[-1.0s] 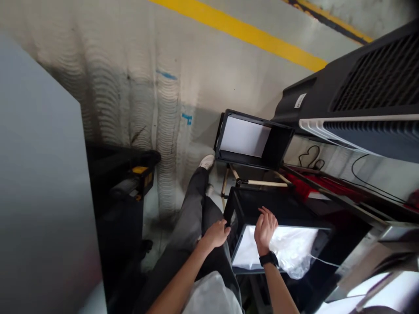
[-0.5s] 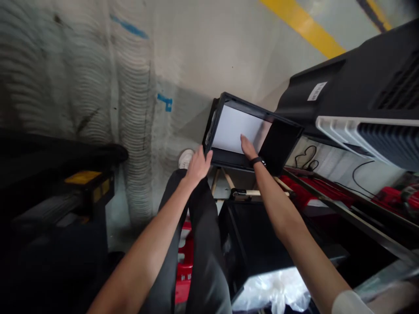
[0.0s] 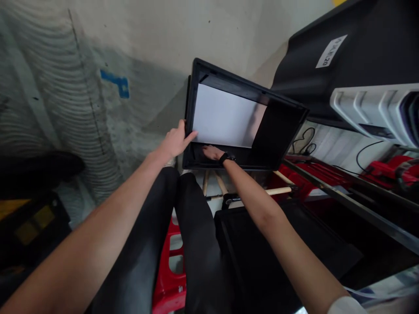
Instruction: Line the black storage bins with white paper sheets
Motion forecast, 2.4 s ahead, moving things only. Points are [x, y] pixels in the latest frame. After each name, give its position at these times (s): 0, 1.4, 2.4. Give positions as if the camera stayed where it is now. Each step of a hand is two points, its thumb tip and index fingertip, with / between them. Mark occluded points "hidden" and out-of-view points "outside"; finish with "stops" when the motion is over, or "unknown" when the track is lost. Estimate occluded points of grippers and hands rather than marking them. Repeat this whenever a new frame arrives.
black storage bin lined with white paper: [242, 120] [215, 118] [218, 120]
right hand: [200, 153]/[200, 151] [208, 132]/[230, 124] [187, 157]/[180, 152]

